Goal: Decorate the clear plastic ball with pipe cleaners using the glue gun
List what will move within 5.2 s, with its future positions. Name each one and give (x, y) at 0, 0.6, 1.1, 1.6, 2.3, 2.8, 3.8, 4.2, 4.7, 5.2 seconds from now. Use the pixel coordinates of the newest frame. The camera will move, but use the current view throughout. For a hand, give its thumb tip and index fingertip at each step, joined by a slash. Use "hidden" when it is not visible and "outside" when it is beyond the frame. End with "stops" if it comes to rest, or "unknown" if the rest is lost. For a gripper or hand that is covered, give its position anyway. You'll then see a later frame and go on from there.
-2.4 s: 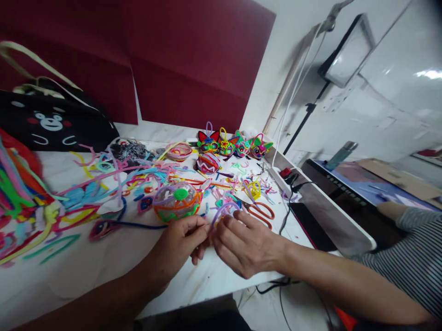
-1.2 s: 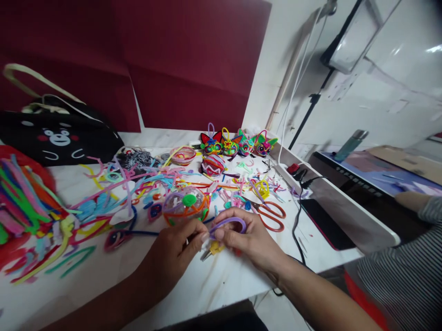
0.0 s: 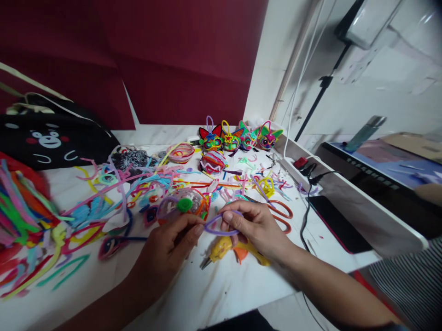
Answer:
purple pipe cleaner loop: (222, 223) (223, 224) (221, 214) (216, 209) (207, 201) (205, 202) (203, 200) (203, 198) (201, 198) (199, 197)
left hand: (201, 226)/(203, 233) (194, 229)/(196, 228) (171, 220)/(173, 213) (172, 221)/(173, 210) (167, 217)/(170, 203) (159, 211)/(165, 195) (189, 224)/(175, 195) (186, 223)/(171, 192) (183, 224)/(171, 190) (180, 224)/(169, 190)
right hand: (224, 215)/(218, 219) (222, 213)/(219, 218) (220, 204)/(220, 211) (215, 197)/(216, 206) (206, 191)/(209, 199) (203, 191)/(206, 199) (197, 190)/(202, 197) (197, 188)/(202, 193) (192, 187)/(199, 193) (189, 187)/(196, 193)

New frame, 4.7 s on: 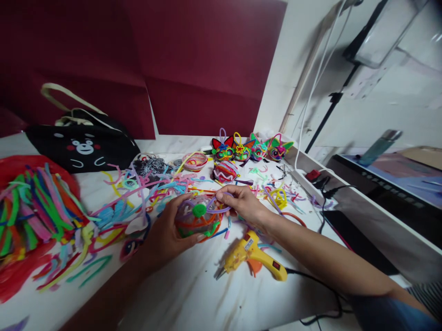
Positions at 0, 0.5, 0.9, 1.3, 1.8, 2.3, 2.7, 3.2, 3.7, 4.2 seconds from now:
right hand: (213, 195)/(217, 201) (210, 195)/(214, 201) (214, 197)/(217, 202) (221, 189)/(222, 197) (220, 191)/(222, 199) (220, 193)/(220, 200) (217, 195)/(218, 202) (216, 197)/(216, 203) (219, 195)/(221, 208) (233, 216)/(217, 196)

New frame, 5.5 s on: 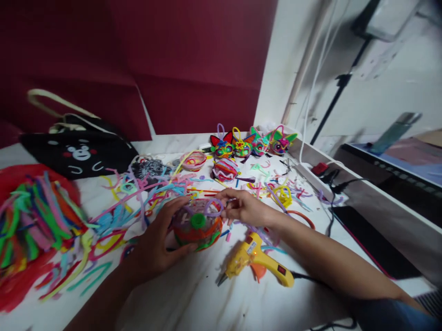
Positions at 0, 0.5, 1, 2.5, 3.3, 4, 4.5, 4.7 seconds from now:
clear decorated ball with green pompom: (198, 225) (192, 229) (187, 234) (195, 227) (198, 227) (199, 223) stops
left hand: (193, 241)/(187, 201) (192, 247)/(181, 200) (189, 253)/(181, 200) (191, 241)/(190, 207) (194, 236)/(195, 210) (197, 224)/(196, 208) (203, 220)/(197, 217) (202, 221)/(198, 218)
right hand: (221, 216)/(214, 204) (214, 223)/(213, 208) (216, 223)/(219, 209) (223, 207)/(228, 205) (234, 207)/(232, 208) (237, 201)/(234, 203) (234, 202)/(231, 204) (232, 202)/(230, 204)

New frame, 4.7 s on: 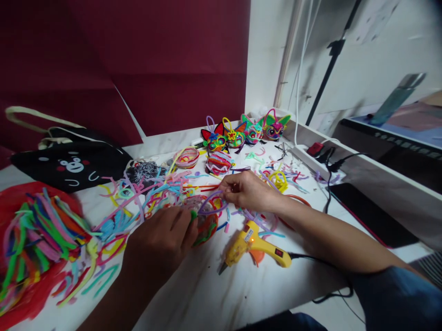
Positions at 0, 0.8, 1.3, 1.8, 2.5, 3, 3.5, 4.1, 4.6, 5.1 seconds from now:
purple pipe cleaner loop: (213, 204) (210, 210) (212, 210) (211, 210) (205, 210) (204, 209) (199, 209) (198, 210) stops
clear decorated ball with green pompom: (195, 221) (196, 221) (196, 222) (196, 222) (190, 226) (191, 224) (191, 222) (192, 222) (192, 222) (188, 226)
left hand: (194, 219)/(191, 215) (192, 222)/(190, 216) (195, 225)/(193, 218) (190, 221)/(191, 214) (184, 220)/(183, 210) (184, 223)/(188, 209) (177, 223)/(184, 207) stops
right hand: (225, 195)/(223, 198) (222, 201)/(220, 206) (221, 201)/(219, 206) (219, 202)/(218, 206) (202, 206)/(210, 203) (203, 203)/(208, 201) (210, 202)/(209, 195) (205, 204)/(203, 203) (210, 207)/(206, 209) (206, 212)/(199, 207)

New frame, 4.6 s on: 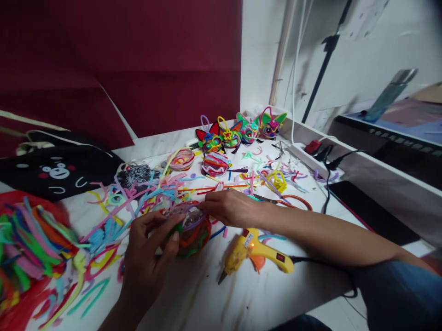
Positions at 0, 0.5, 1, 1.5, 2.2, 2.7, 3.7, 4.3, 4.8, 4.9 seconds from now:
clear decorated ball with green pompom: (187, 231) (183, 235) (182, 238) (177, 241) (181, 238) (183, 236) (187, 233) (184, 235) stops
yellow hot glue gun: (250, 249) (250, 249) (250, 249) (250, 249) (250, 249) (250, 249) (251, 246) (247, 244) (247, 219) (246, 216)
left hand: (173, 233)/(183, 216) (172, 232)/(180, 215) (172, 235)/(180, 220) (173, 242)/(162, 218) (175, 240)/(182, 223) (176, 237)/(185, 221) (178, 233)/(188, 218) (175, 234)/(183, 219) (175, 235)/(182, 217) (175, 235)/(181, 217)
right hand: (207, 213)/(202, 214) (203, 218)/(195, 213) (200, 220)/(193, 215) (203, 225)/(193, 219) (202, 224)/(193, 217) (203, 221)/(194, 213) (267, 266)/(272, 254) (265, 272)/(270, 253) (244, 246)/(244, 224) (241, 244)/(241, 222)

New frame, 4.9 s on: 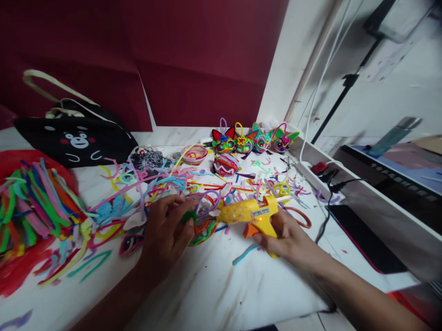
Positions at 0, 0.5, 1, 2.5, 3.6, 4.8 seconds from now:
yellow hot glue gun: (255, 214) (247, 209) (243, 209) stops
left hand: (188, 219)/(197, 203) (187, 219)/(190, 210) (187, 219)/(189, 213) stops
right hand: (251, 236)/(251, 218) (245, 230)/(243, 213) (241, 232)/(242, 217) (238, 231)/(242, 220) (238, 228)/(237, 214) (240, 229)/(242, 219)

